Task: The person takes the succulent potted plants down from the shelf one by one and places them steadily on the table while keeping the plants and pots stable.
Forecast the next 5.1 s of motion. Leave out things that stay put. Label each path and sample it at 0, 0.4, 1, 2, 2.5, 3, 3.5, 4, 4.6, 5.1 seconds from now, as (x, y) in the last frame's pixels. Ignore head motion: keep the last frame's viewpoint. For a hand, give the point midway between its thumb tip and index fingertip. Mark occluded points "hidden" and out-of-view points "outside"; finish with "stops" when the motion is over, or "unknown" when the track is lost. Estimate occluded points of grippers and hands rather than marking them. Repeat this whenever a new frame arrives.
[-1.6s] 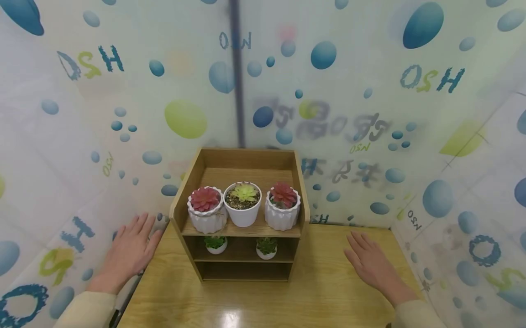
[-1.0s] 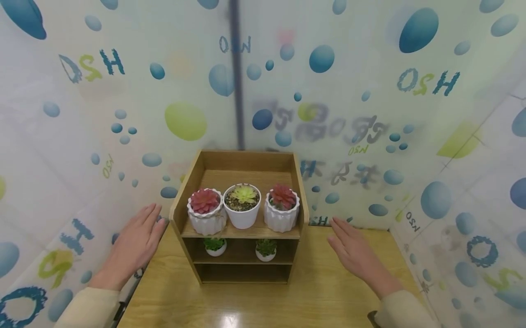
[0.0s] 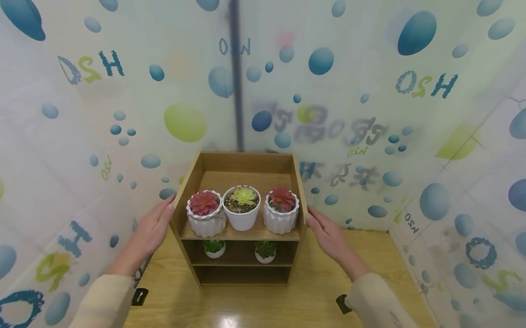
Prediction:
wooden tiered shelf: (242, 219) (242, 219) (243, 219) (243, 218) (250, 218) (260, 219) (269, 220) (277, 220) (285, 220) (288, 220)
red succulent in white ribbed pot with twine: (206, 213) (206, 213) (206, 213) (206, 212) (214, 213) (224, 214) (234, 214) (243, 214) (251, 214) (256, 215)
light green succulent in smooth white pot: (242, 207) (242, 207) (242, 207) (242, 207) (250, 208) (259, 209) (269, 209) (279, 209) (287, 210) (292, 210)
left hand: (168, 199) (170, 200) (171, 204) (172, 204) (181, 209) (190, 205) (200, 205) (211, 204) (220, 205) (225, 205)
right hand: (302, 210) (299, 206) (298, 208) (297, 212) (305, 213) (315, 214) (326, 216) (336, 219) (345, 223) (351, 218)

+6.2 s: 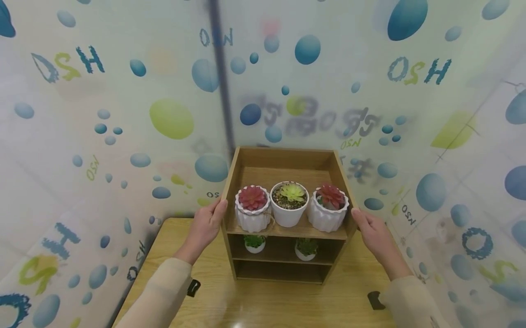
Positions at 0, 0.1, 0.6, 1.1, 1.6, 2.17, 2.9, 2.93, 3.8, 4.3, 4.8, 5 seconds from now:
left hand: (220, 197) (220, 196) (222, 194) (222, 194) (222, 194) (223, 194) (228, 185) (230, 185) (254, 193) (255, 196) stops

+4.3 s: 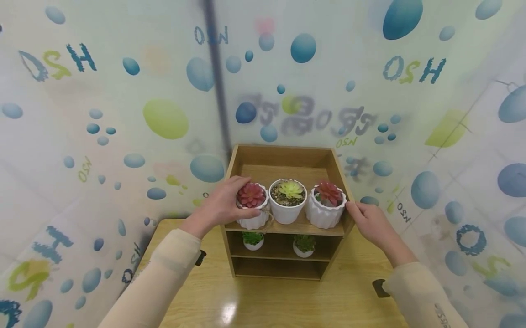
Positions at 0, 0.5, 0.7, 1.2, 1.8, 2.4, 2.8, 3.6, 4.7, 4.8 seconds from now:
red succulent in white ribbed pot with twine: (252, 205) (253, 205) (253, 205) (252, 205) (251, 205) (250, 207) (247, 211) (246, 221) (240, 238) (240, 241)
left hand: (252, 196) (252, 198) (252, 198) (252, 199) (252, 199) (251, 199) (248, 203) (244, 213) (239, 234) (238, 236)

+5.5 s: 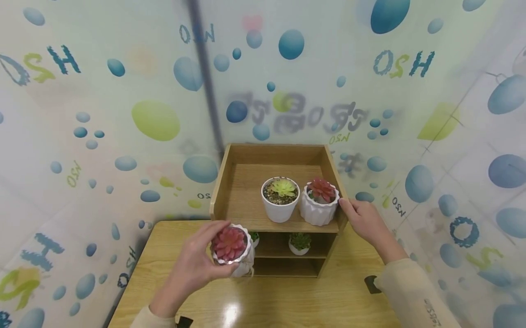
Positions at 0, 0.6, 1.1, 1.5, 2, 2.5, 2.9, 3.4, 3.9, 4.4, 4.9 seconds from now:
red succulent in white ribbed pot with twine: (233, 250) (235, 259) (237, 266) (239, 270) (239, 273) (240, 276) (241, 279) (243, 281) (242, 283) stops
left hand: (231, 246) (233, 255) (234, 262) (235, 266) (236, 269) (237, 272) (237, 274) (238, 275) (239, 278) (240, 281) (240, 285)

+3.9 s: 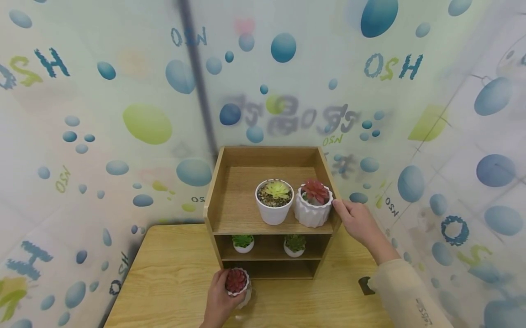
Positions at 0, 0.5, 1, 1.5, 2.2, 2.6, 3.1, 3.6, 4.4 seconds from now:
left hand: (234, 282) (235, 284) (235, 288) (236, 288) (235, 281) (237, 270) (239, 253) (247, 231) (261, 204)

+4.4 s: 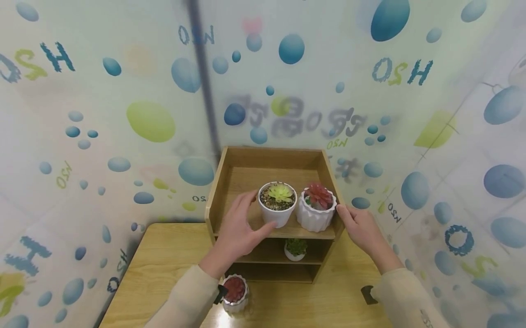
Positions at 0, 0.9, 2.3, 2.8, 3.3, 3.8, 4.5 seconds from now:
light green succulent in smooth white pot: (277, 203) (276, 204) (276, 208) (273, 212) (271, 217) (270, 222) (268, 229)
left hand: (264, 207) (273, 196) (272, 201) (269, 207) (267, 211) (266, 218) (265, 225)

